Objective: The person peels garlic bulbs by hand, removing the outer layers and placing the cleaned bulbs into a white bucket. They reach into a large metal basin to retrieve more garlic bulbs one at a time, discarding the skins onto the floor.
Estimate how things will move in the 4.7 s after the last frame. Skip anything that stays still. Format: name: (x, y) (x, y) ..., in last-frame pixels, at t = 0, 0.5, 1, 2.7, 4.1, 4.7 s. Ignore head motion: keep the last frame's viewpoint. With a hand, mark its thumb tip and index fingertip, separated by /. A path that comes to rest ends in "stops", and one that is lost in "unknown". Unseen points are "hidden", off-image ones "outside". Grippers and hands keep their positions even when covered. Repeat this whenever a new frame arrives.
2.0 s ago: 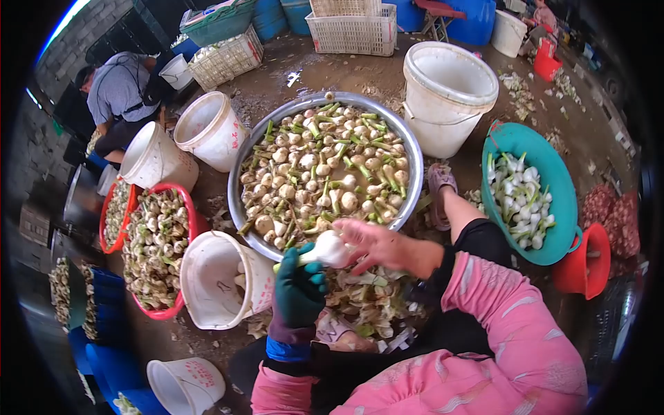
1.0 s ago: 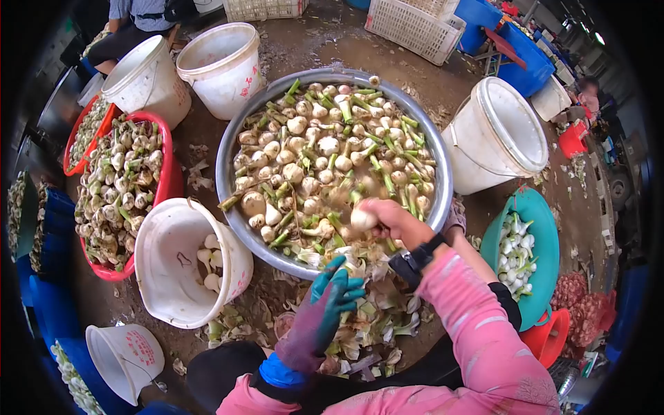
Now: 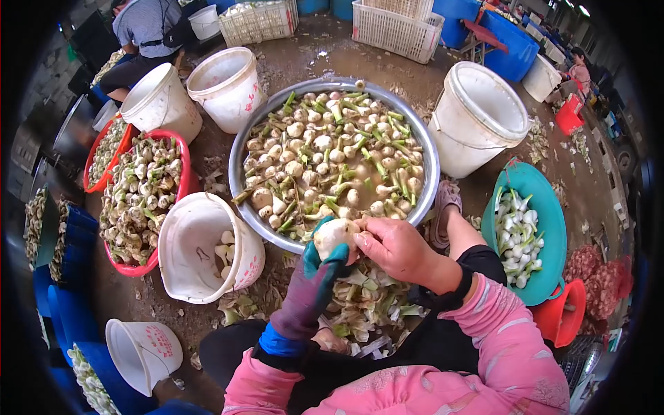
garlic bulb with green stem: (335, 239) (393, 232) (388, 259) (378, 251) (375, 250) (361, 268)
left hand: (339, 247)/(339, 229) (327, 247)/(334, 238) (336, 258)/(331, 228) (332, 258)/(335, 241) (339, 257)/(337, 234) (329, 269)/(331, 256)
right hand: (360, 240)/(365, 239) (364, 248)/(373, 250) (390, 243)/(395, 245) (367, 284)/(358, 278) (384, 254)/(393, 250) (372, 258)/(376, 266)

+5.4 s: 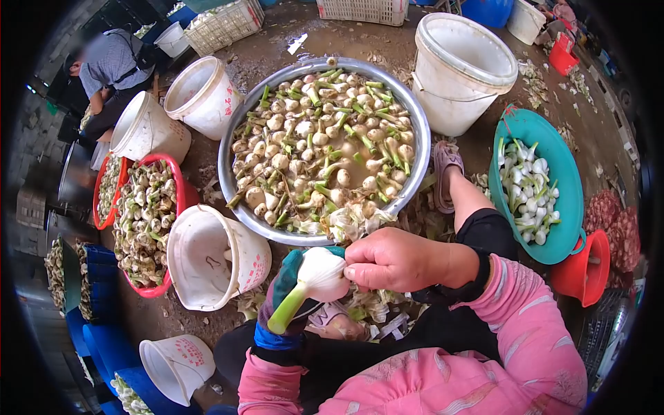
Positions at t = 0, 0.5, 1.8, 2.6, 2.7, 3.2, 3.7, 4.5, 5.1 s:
garlic bulb with green stem: (322, 275) (318, 240) (425, 51) hidden hidden hidden hidden hidden hidden
garlic bulb with green stem: hidden hidden hidden (335, 183) (325, 199) (303, 260) (308, 252) (338, 273) (330, 257)
left hand: (329, 279)/(324, 250) (313, 242)/(309, 229) (278, 234)/(302, 228) (280, 223)/(300, 218) (278, 224)/(297, 214) (283, 245)/(309, 241) (315, 243)/(330, 246) (321, 250)/(345, 248) (329, 255)/(334, 235)
right hand: (353, 273)/(359, 277) (344, 267)/(352, 269) (432, 59)/(424, 73) (330, 171)/(328, 179) (318, 178)/(314, 191) (363, 246)/(360, 236) (321, 262)/(318, 259) (381, 198)/(388, 197) (349, 252)/(347, 248)

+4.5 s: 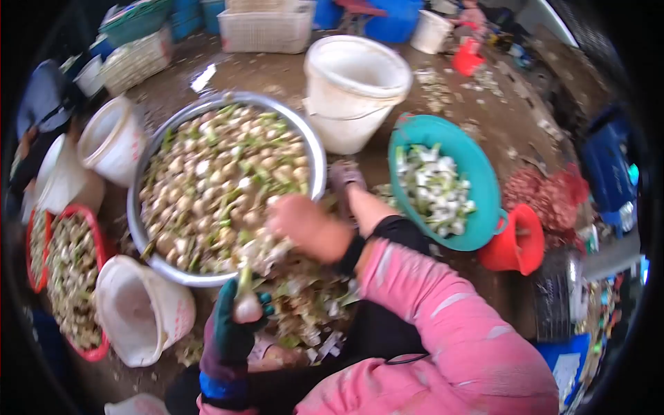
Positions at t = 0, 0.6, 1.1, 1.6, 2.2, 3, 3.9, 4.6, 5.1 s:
garlic bulb with green stem: (247, 305) (235, 291) (235, 296) (198, 295) (216, 292) (208, 295) (224, 295) (130, 305) hidden
left hand: (226, 286)/(249, 280) (231, 289)/(235, 270) (248, 298)/(235, 276) (180, 287)/(197, 268) (218, 290)/(209, 268) (177, 286)/(209, 271) (201, 289)/(217, 271) (121, 309)/(131, 296) (195, 276)/(215, 268)
right hand: (276, 226)/(283, 224) (251, 283)/(250, 280) (257, 287)/(261, 287) (259, 255)/(255, 276) (238, 299)/(249, 287) (227, 272)/(230, 265) (252, 243)/(255, 228) (247, 234)/(246, 236) (240, 240)/(244, 238)

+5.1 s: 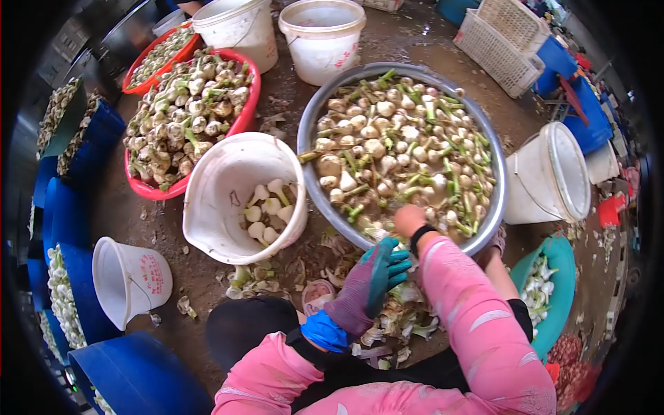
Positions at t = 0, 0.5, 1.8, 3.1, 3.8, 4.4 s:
garlic bulb with green stem: hidden (422, 272) (426, 293) (418, 311) (443, 316) (445, 279)
left hand: (385, 241)/(398, 245) (429, 293)/(432, 253) (427, 290)/(425, 272) (426, 303)/(429, 306) (451, 308)/(447, 285) (435, 268)/(444, 245)
right hand: (399, 221)/(400, 221) (426, 241)/(423, 246) (441, 304)/(443, 295) (461, 302)/(458, 295) (455, 277)/(454, 278) (450, 291)/(442, 306)

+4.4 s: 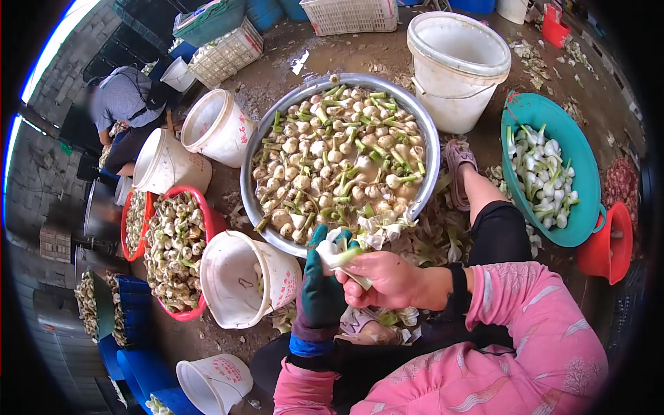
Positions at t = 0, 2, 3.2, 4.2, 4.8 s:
garlic bulb with long green stem: hidden hidden (337, 264) (340, 250) (317, 258)
left hand: (309, 255)/(325, 230) (257, 263)/(270, 253) (327, 278)/(337, 249) (336, 260)/(330, 235) (288, 254)/(326, 236)
right hand: (344, 261)/(338, 277) (353, 222)/(353, 220) (357, 260)/(348, 249) (365, 240)/(366, 242) (369, 244)/(369, 243)

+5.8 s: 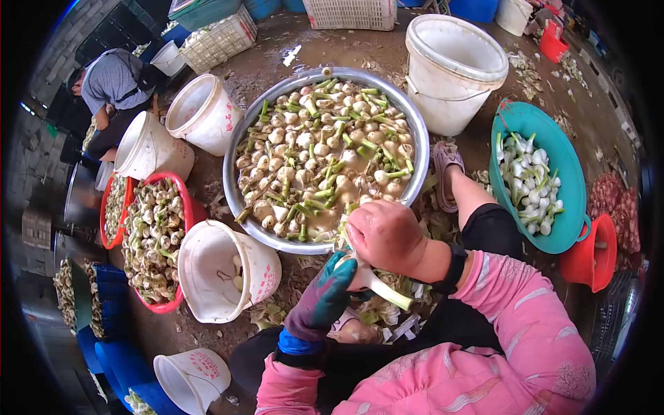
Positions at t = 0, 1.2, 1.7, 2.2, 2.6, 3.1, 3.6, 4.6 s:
garlic bulb with long green stem: (359, 274) (338, 275) (350, 253) hidden hidden hidden hidden hidden
garlic bulb with green stem: hidden hidden hidden (378, 178) (361, 168) (340, 254) (339, 270) (340, 272)
left hand: (335, 262)/(354, 254) (322, 266)/(349, 246) (340, 252)/(359, 244) (333, 242)/(354, 241) (324, 230)/(345, 229) (323, 255)/(347, 246) (334, 270)/(336, 253) (351, 273)/(344, 255)
right hand: (356, 224)/(360, 222) (377, 196)/(383, 205) (353, 247)/(338, 239) (413, 162)/(407, 162) (370, 187)/(372, 185) (361, 249)/(350, 231) (363, 265)/(369, 261) (355, 263)/(362, 274)

